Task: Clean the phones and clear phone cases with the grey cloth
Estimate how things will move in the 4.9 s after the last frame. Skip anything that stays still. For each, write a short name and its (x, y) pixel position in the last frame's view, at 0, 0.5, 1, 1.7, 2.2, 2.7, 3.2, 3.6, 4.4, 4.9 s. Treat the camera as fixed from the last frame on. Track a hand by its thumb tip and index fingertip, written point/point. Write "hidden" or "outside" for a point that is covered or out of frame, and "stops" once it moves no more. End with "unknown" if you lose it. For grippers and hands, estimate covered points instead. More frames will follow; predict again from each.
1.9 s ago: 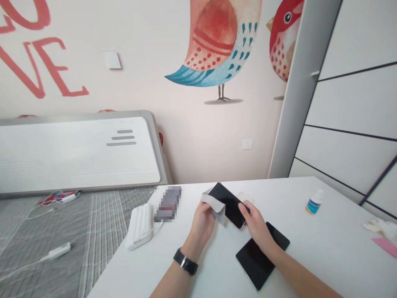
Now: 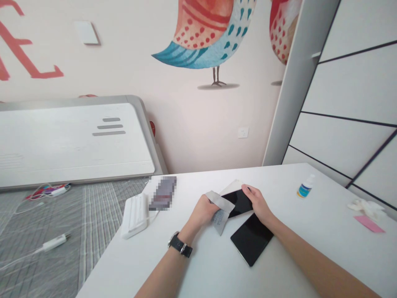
grey cloth: (220, 209) (218, 198) (204, 192) (206, 194) (212, 199) (216, 205) (210, 197) (216, 202) (219, 206) (208, 194)
black phone with silver edge: (234, 204) (233, 194) (219, 195) (215, 199) (217, 194) (221, 188) (218, 192) (218, 191) (228, 183) (215, 196)
left hand: (229, 203)/(228, 203) (226, 194)/(224, 192) (208, 184)/(208, 188) (211, 187)/(209, 183) (216, 194)/(215, 190) (222, 200)/(221, 197) (215, 189)/(214, 186) (220, 196)/(219, 194) (224, 200)/(223, 198) (211, 187)/(209, 185)
right hand: (242, 185)/(240, 194) (250, 182)/(243, 189) (231, 197)/(235, 205) (224, 204)/(227, 209) (226, 201)/(228, 205) (228, 197)/(230, 202) (228, 198)/(229, 203) (228, 198)/(229, 202) (235, 190)/(238, 196) (223, 207)/(230, 211)

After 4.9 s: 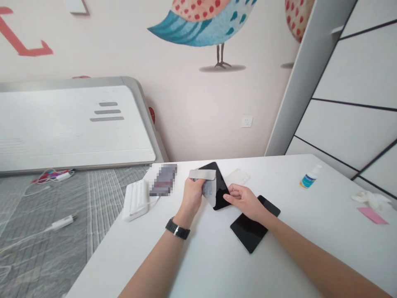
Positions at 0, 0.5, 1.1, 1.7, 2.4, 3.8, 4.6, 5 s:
grey cloth: (207, 184) (215, 194) (211, 189) (208, 182) (205, 183) (228, 212) (228, 207) (216, 193)
black phone with silver edge: (215, 185) (216, 184) (218, 185) (217, 189) (216, 191) (243, 198) (239, 203) (232, 183)
left hand: (210, 176)/(208, 174) (220, 184)/(218, 183) (215, 177)/(211, 172) (208, 172)/(206, 168) (209, 173)/(206, 170) (245, 211)/(241, 208) (242, 206)/(239, 203) (225, 183)/(223, 183)
right hand: (222, 196)/(230, 201) (224, 193)/(227, 197) (229, 187)/(230, 192) (225, 191)/(229, 196) (224, 193)/(227, 197) (250, 170)/(243, 177) (244, 177)/(238, 178) (244, 173)/(239, 169)

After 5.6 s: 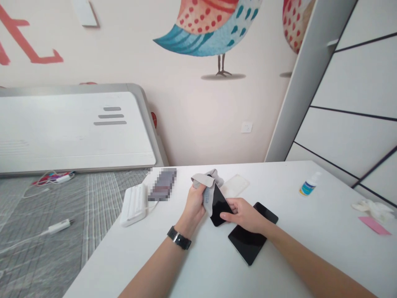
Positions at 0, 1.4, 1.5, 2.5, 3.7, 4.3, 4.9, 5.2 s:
grey cloth: (208, 188) (226, 208) (223, 205) (227, 213) (218, 198) (213, 193) (224, 203) (223, 208)
black phone with silver edge: (218, 204) (233, 206) (228, 200) (237, 197) (222, 183) (224, 185) (235, 193) (236, 195)
left hand: (212, 178)/(209, 179) (239, 201)/(236, 196) (233, 195)/(231, 191) (240, 214)/(238, 208) (224, 186)/(222, 185) (217, 184)/(214, 178) (233, 199)/(234, 194) (232, 202)/(232, 200)
right hand: (219, 216)/(218, 215) (234, 185)/(227, 188) (233, 186)/(226, 186) (243, 177)/(238, 177) (235, 184)/(236, 191) (238, 182)/(234, 179) (238, 183)/(238, 181) (237, 185)/(236, 183)

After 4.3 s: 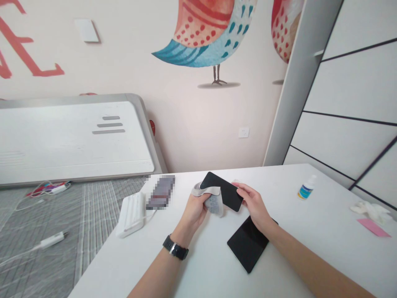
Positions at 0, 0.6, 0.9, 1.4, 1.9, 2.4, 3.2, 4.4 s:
grey cloth: (212, 199) (223, 210) (222, 214) (224, 220) (220, 202) (219, 207) (224, 221) (212, 206)
black phone with silver edge: (223, 191) (233, 199) (234, 201) (234, 202) (235, 197) (235, 197) (236, 201) (216, 201)
left hand: (216, 191)/(212, 185) (232, 205)/(233, 200) (231, 208)/(231, 206) (236, 214)/(234, 208) (227, 198)/(226, 198) (232, 204)/(231, 201) (235, 212)/(233, 213) (216, 188)/(215, 190)
right hand: (236, 188)/(233, 185) (237, 189)/(236, 187) (236, 191)/(235, 189) (235, 192)/(234, 189) (239, 186)/(238, 183) (241, 186)/(240, 186) (239, 187)/(241, 188) (220, 209)/(222, 218)

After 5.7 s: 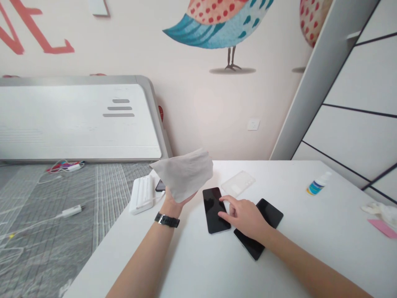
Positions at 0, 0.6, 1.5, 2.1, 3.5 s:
grey cloth: hidden (203, 181) (240, 200) (251, 197) (217, 183)
clear phone case: (238, 183) (232, 180) (250, 185) (270, 184) (252, 195)
right hand: (221, 210)/(221, 202) (234, 192)/(229, 192) (245, 186)/(239, 169) (256, 180)/(241, 171) (245, 177)/(247, 169)

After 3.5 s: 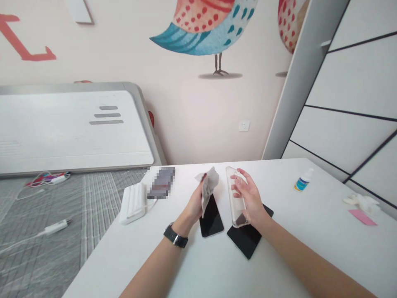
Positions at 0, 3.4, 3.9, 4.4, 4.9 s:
grey cloth: (208, 186) (226, 207) (214, 203) (208, 193) (219, 208)
clear phone case: (238, 197) (225, 193) (220, 196) (226, 195) (224, 197)
left hand: (207, 176)/(217, 175) (228, 185)/(228, 184) (220, 179)/(222, 187) (195, 177)/(204, 165) (207, 199)/(205, 183)
right hand: (235, 179)/(238, 171) (231, 183)/(227, 176) (226, 185)/(223, 186) (232, 178)/(229, 185) (227, 184)/(228, 184)

